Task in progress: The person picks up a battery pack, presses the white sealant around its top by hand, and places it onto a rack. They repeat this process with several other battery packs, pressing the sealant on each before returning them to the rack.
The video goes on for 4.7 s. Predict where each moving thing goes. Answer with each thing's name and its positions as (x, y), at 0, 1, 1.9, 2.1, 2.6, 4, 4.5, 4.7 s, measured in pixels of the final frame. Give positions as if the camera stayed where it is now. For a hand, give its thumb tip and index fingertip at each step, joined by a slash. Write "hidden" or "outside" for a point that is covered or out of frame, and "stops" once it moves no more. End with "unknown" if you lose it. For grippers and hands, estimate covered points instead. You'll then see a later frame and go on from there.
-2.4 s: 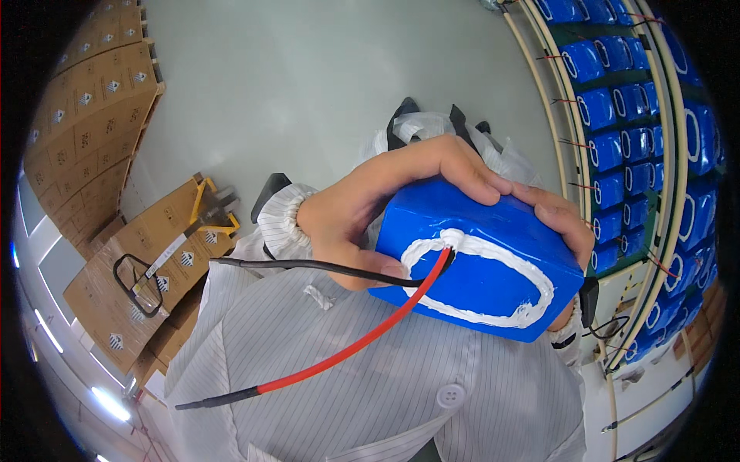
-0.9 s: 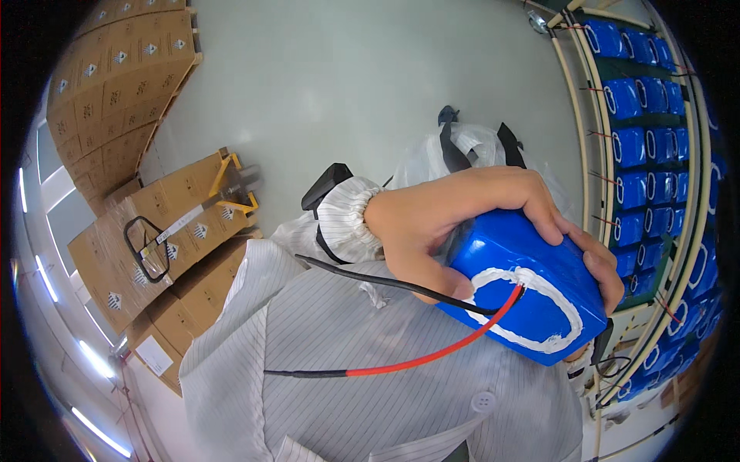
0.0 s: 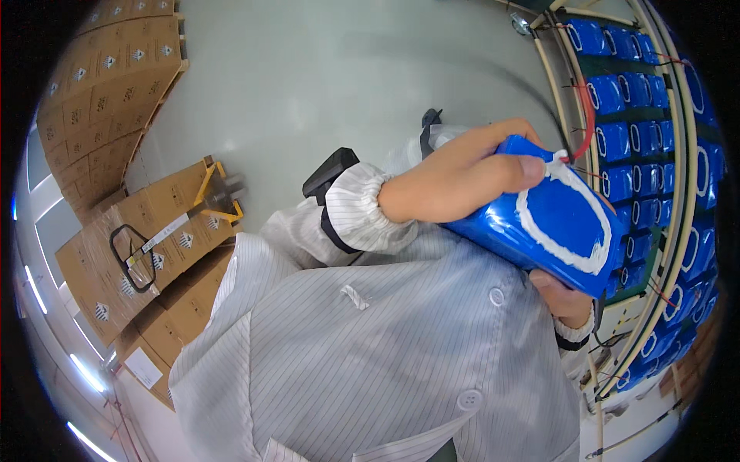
blue battery pack with white sealant and red and black wires: (538, 219) (538, 251) (524, 201) (525, 196) (539, 244) (484, 222) (477, 228) (478, 232)
left hand: (533, 174)/(542, 160) (522, 178)/(540, 185) (471, 84)/(506, 101) (481, 101)/(500, 94) (508, 179)/(519, 137) (472, 98)/(460, 107) (451, 114)/(440, 123) (441, 123)/(430, 127)
right hand: (523, 278)/(550, 219) (536, 264)/(575, 205) (517, 258)/(544, 207) (517, 255)/(556, 191) (527, 325)/(617, 171) (502, 298)/(565, 148) (490, 302)/(551, 146) (491, 305)/(551, 151)

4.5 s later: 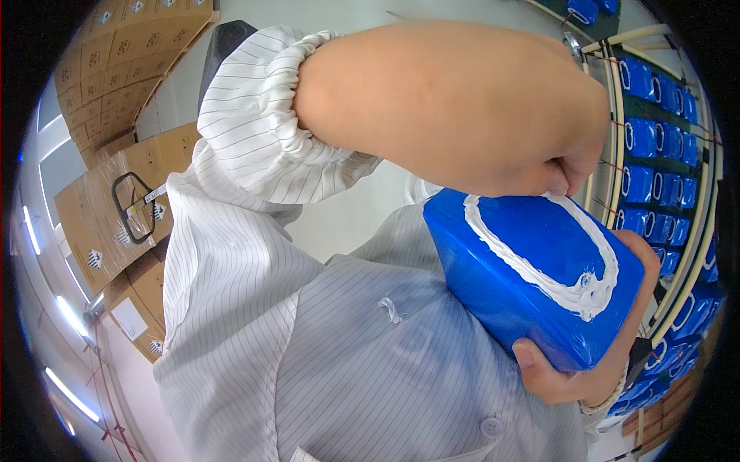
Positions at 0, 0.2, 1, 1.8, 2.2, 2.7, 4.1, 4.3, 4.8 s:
blue battery pack with white sealant and red and black wires: (532, 271) (532, 275) (539, 277) (543, 275) (544, 274) (545, 281) (550, 288) (557, 285) (567, 302)
left hand: (569, 180)/(550, 180) (550, 179)/(534, 175) (561, 195)/(552, 191) (564, 191)/(562, 182) (565, 192)/(565, 184) (566, 198)/(563, 189) (548, 199)/(591, 198) (534, 92)/(543, 17) (494, 332)/(585, 241)
right hand: (526, 341)/(616, 214) (525, 345)/(615, 218) (527, 348)/(611, 229) (534, 348)/(617, 229) (531, 340)/(624, 235) (539, 350)/(616, 237) (540, 348)/(616, 253) (544, 337)/(623, 262) (565, 314)/(624, 281)

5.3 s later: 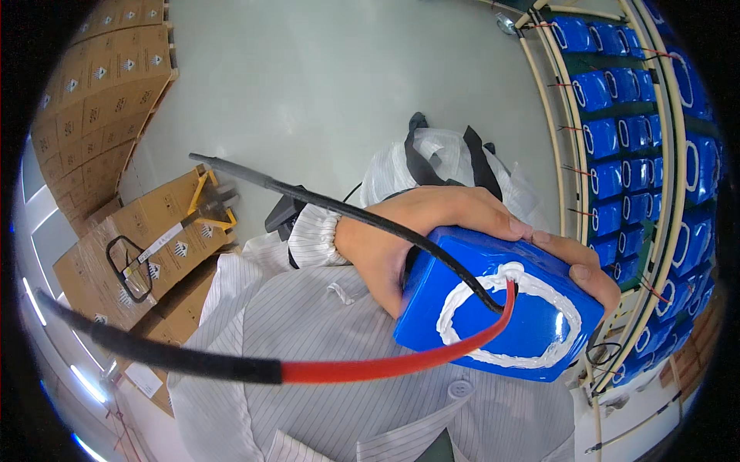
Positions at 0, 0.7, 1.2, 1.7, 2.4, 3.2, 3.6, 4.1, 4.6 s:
blue battery pack with white sealant and red and black wires: (497, 304) (498, 297) (502, 287) (522, 212) (519, 208) (492, 302) (489, 303) (501, 283) (518, 210)
left hand: (437, 320)/(510, 240) (453, 288)/(514, 236) (491, 224)/(513, 208) (470, 278)/(502, 155) (476, 259)/(501, 141) (420, 327)/(508, 226) (418, 331)/(506, 235) (432, 315)/(511, 208) (480, 259)/(501, 144)
right hand: (550, 301)/(573, 270) (545, 301)/(571, 259) (556, 279)/(573, 250) (542, 280)/(560, 200) (557, 265)/(584, 165) (526, 332)/(597, 295) (542, 331)/(596, 298) (510, 349)/(588, 276) (555, 263)/(584, 178)

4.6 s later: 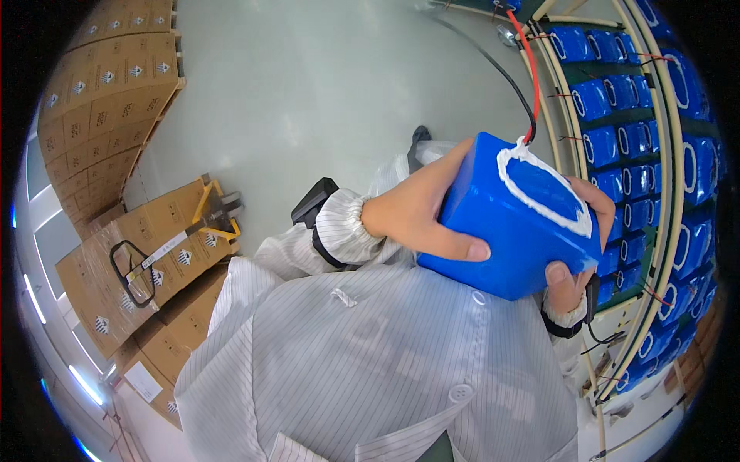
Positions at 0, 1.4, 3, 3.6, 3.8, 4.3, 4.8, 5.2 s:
blue battery pack with white sealant and red and black wires: (517, 216) (523, 247) (506, 289) stops
left hand: (482, 262)/(501, 154) (484, 320)/(524, 169) (453, 331)/(497, 224) (454, 334)/(505, 231) (453, 324)/(500, 227) (450, 324)/(493, 229) (453, 328)/(495, 233) (454, 333)/(500, 228)
right hand: (553, 265)/(581, 184) (551, 240)/(552, 206) (570, 337)/(557, 245) (565, 333)/(553, 243) (569, 334)/(554, 246) (560, 341)/(553, 246) (551, 349)/(555, 238) (561, 338)/(559, 238)

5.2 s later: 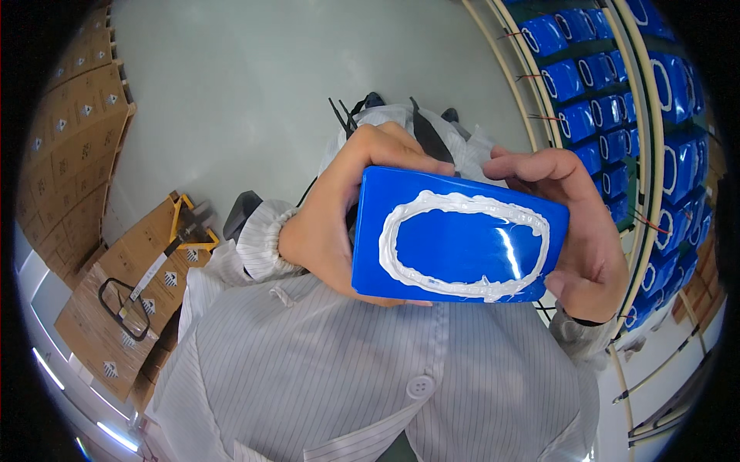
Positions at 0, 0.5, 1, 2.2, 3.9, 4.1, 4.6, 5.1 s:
blue battery pack with white sealant and red and black wires: (459, 236) (463, 223) (468, 220) (460, 204) (463, 180) (459, 174) (459, 165) (457, 156)
left hand: (418, 298)/(438, 162) (420, 290)/(439, 153) (423, 287)/(442, 148) (426, 279)/(432, 142) (433, 262)/(429, 127) (433, 255)/(424, 124) (434, 241)/(418, 121) (437, 228)/(415, 111)
right hand: (549, 286)/(521, 164) (557, 266)/(525, 160) (563, 261)/(538, 161) (517, 298)/(551, 304) (529, 282)/(540, 294) (519, 273)/(525, 286) (522, 257)/(534, 266) (529, 244)/(539, 249)

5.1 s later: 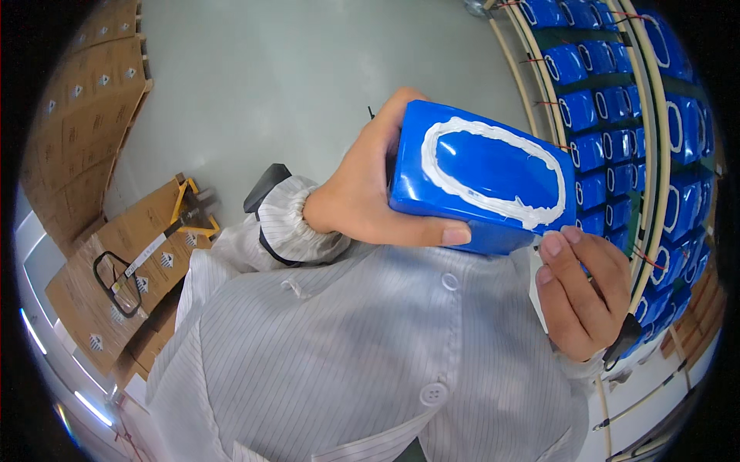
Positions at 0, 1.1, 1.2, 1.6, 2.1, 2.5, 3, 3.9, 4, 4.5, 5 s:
blue battery pack with white sealant and red and black wires: (481, 179) (482, 174) (475, 172) (479, 175) (494, 195) (493, 197) (497, 211) (502, 222) stops
left hand: (454, 244)/(448, 130) (455, 227)/(448, 119) (454, 223)/(444, 117) (453, 231)/(443, 122) (463, 267)/(467, 146) (461, 270)/(468, 148) (459, 284)/(481, 151) (455, 292)/(495, 154) (454, 291)/(492, 155) (463, 286)/(496, 150) (452, 292)/(491, 156)
right hand: (536, 268)/(546, 274) (580, 270)/(586, 229) (580, 271)/(580, 233) (570, 264)/(577, 215) (500, 286)/(528, 295) (498, 279)/(531, 291) (519, 316)/(584, 296) (482, 297)/(567, 261) (482, 299)/(566, 261) (482, 301)/(570, 242) (482, 301)/(567, 258)

